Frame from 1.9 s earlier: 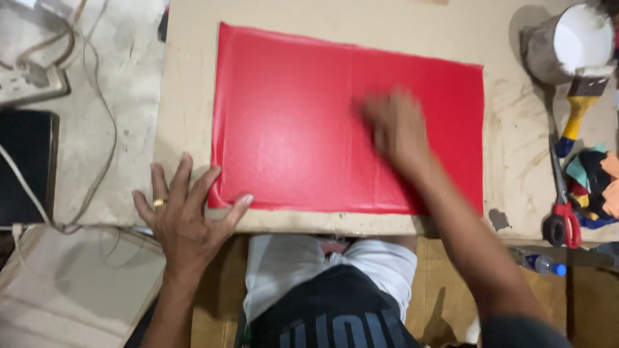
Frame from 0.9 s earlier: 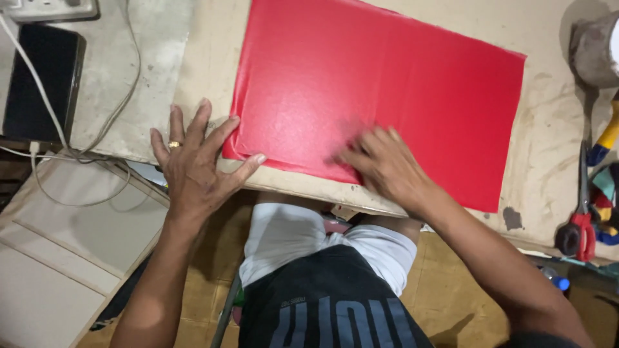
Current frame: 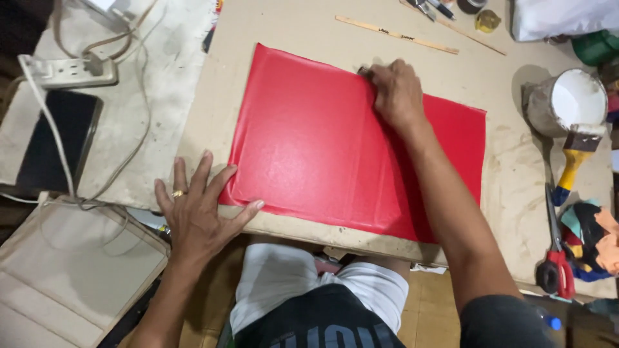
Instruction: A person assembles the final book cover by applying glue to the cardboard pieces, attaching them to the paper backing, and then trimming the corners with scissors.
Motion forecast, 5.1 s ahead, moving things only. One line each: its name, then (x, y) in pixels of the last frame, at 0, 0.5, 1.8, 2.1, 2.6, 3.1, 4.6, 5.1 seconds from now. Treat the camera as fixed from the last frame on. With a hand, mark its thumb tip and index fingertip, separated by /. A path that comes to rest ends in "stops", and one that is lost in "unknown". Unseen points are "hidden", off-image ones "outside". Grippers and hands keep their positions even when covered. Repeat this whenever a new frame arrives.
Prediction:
small brown smoothing stick: (367, 72) (339, 119) (255, 57) (261, 38) (259, 55) (264, 166) (271, 174) (350, 64)
left hand: (258, 208)/(232, 170) (263, 205)/(233, 160) (251, 203)/(225, 166) (250, 203)/(226, 165) (231, 201)/(227, 165) (214, 219)/(224, 166) (233, 198)/(224, 173) (240, 199)/(227, 173)
right hand: (381, 83)/(372, 79) (345, 142)/(339, 141) (275, 68)/(258, 60) (279, 60)/(268, 61) (268, 74)/(262, 73) (275, 182)/(265, 181) (281, 178)/(270, 175) (358, 77)/(353, 81)

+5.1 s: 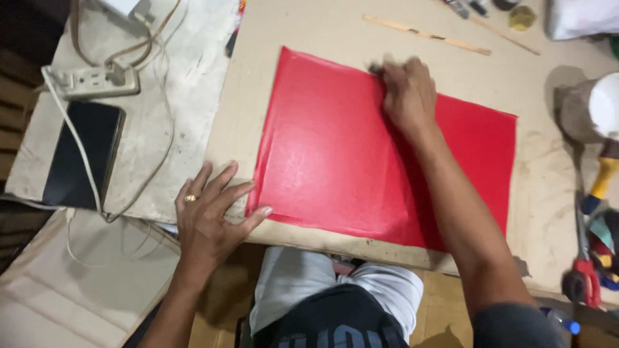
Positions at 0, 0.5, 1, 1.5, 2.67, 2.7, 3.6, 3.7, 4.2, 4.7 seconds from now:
red-backed cardboard book cover: (389, 160) (389, 160) (389, 160) (389, 160) (366, 190) (363, 187) (372, 170) (374, 167) (336, 181) (321, 186)
small brown smoothing stick: (377, 70) (309, 103) (288, 57) (396, 91) (517, 220) (513, 220) (349, 216) (347, 208) (382, 240) (457, 194)
left hand: (267, 214)/(254, 188) (270, 213)/(252, 187) (271, 212)/(249, 186) (266, 210)/(243, 186) (242, 266)/(232, 260) (245, 269)/(234, 259) (267, 235)/(270, 252) (265, 238)/(267, 252) (242, 256)/(242, 256) (231, 262)/(228, 260)
right hand: (386, 83)/(379, 86) (316, 127)/(311, 121) (299, 94)/(292, 91) (416, 105)/(394, 93) (523, 238)/(518, 228) (518, 239)/(514, 228) (369, 226)/(354, 220) (365, 225)/(351, 215) (406, 254)/(399, 234) (462, 217)/(456, 195)

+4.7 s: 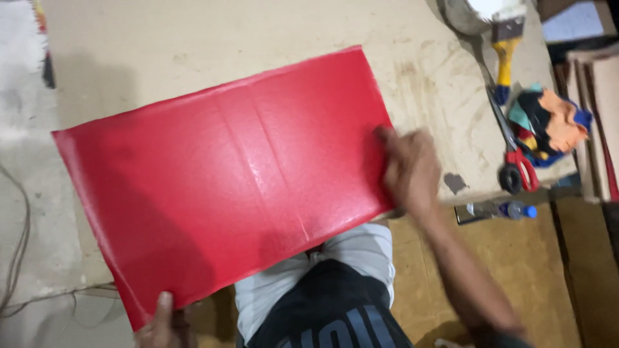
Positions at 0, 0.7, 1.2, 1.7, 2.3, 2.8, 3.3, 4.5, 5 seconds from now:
red-backed cardboard book cover: (247, 174) (246, 193) (253, 185) (243, 191) (243, 180) (264, 241) (250, 159) (274, 188) (283, 176)
red and black scissors: (513, 151) (513, 151) (513, 151) (513, 151) (513, 151) (513, 151) (513, 151) (512, 155) (455, 284)
small brown smoothing stick: (383, 132) (299, 218) (357, 57) (270, 63) (485, 116) stops
left hand: (169, 289)/(168, 287) (235, 283)/(234, 281) (237, 275)/(230, 274) (247, 281)/(243, 259) (156, 311)/(150, 270) unknown
right hand: (384, 158)/(371, 137) (324, 208)/(312, 201) (364, 73)/(349, 64) (294, 78)/(265, 63) (378, 246)/(387, 188) (498, 256)/(486, 241) (440, 114)/(467, 77) (504, 171)/(509, 162) (434, 297)/(432, 297)

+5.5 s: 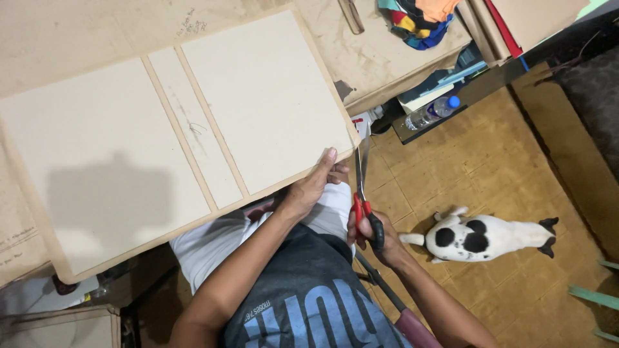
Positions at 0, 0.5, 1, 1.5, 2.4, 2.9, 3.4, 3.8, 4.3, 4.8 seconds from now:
red-backed cardboard book cover: (192, 130) (191, 130) (192, 127) (192, 127) (194, 136) (175, 124) (174, 127) stops
red and black scissors: (362, 198) (359, 198) (356, 194) (354, 196) (349, 201) (361, 215) (353, 211) (351, 214) (347, 211) (346, 212)
left hand: (335, 152)/(342, 155) (333, 153)/(339, 159) (334, 158)/(342, 163) (333, 157)/(341, 164) (312, 162)/(324, 167) (204, 243)/(219, 238) (197, 248)/(210, 240) stops
right hand: (359, 222)/(347, 225) (357, 223)/(344, 225) (346, 211)/(340, 222) (342, 212)/(339, 225) (362, 203)/(344, 223) (375, 242)/(361, 249) (362, 232)/(357, 242) (360, 237)/(354, 246) (353, 235)/(348, 242) (352, 237)/(351, 243)

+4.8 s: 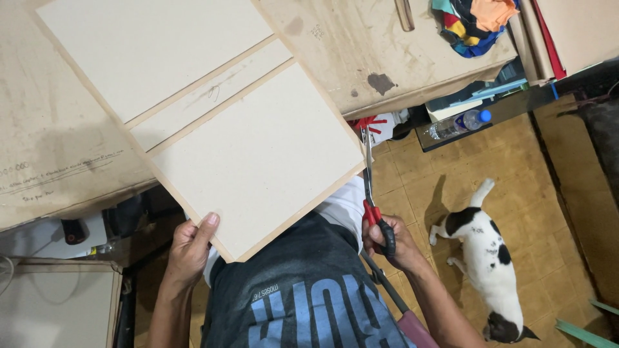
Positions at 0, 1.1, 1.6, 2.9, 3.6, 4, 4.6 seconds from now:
red-backed cardboard book cover: (210, 95) (136, 84) (194, 99) (208, 108) (209, 109) (209, 109) (213, 113)
red and black scissors: (370, 205) (381, 196) (377, 192) (376, 196) (368, 190) stops
left hand: (214, 218)/(227, 209) (16, 262)/(76, 190) (159, 229)/(164, 209) (342, 153)/(354, 172) (352, 144)/(366, 166) (351, 144)/(365, 166) (327, 150)/(341, 174)
right hand: (372, 231)/(367, 238) (390, 201)/(380, 219) (378, 208)/(375, 217) (375, 218)/(356, 226) (360, 206)/(350, 221) (357, 206)/(352, 222) (376, 195)/(355, 222)

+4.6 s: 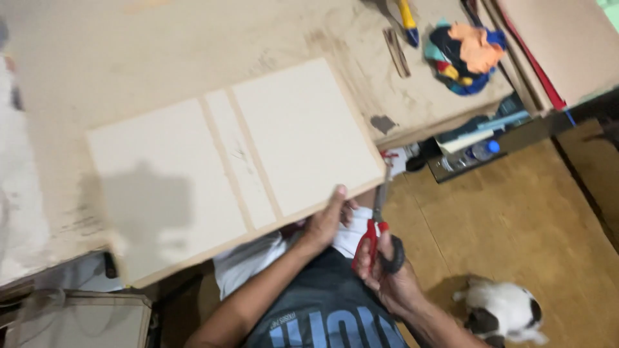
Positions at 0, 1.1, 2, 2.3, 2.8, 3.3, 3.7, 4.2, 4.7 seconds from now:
red-backed cardboard book cover: (237, 160) (199, 153) (198, 155) (199, 155) (196, 157) (196, 158) (189, 191) (188, 161) (195, 186)
red and black scissors: (375, 224) (368, 239) (352, 234) (352, 235) (351, 231) (335, 243) (333, 232) (396, 180) (357, 68)
left hand: (339, 189)/(354, 210) (228, 278)/(239, 269) (226, 284)/(238, 282) (225, 284)/(238, 280) (225, 286)/(238, 282) (224, 276)/(227, 252) (266, 290)/(270, 286) (267, 206)/(277, 210) (200, 241)/(229, 247)
right hand: (385, 231)/(367, 257) (387, 263)/(380, 273) (364, 264)/(362, 273) (362, 263)/(364, 272) (358, 257)/(362, 269) (362, 252)/(362, 274) (356, 231)/(358, 249) (397, 187)/(395, 195) (370, 73)/(376, 72)

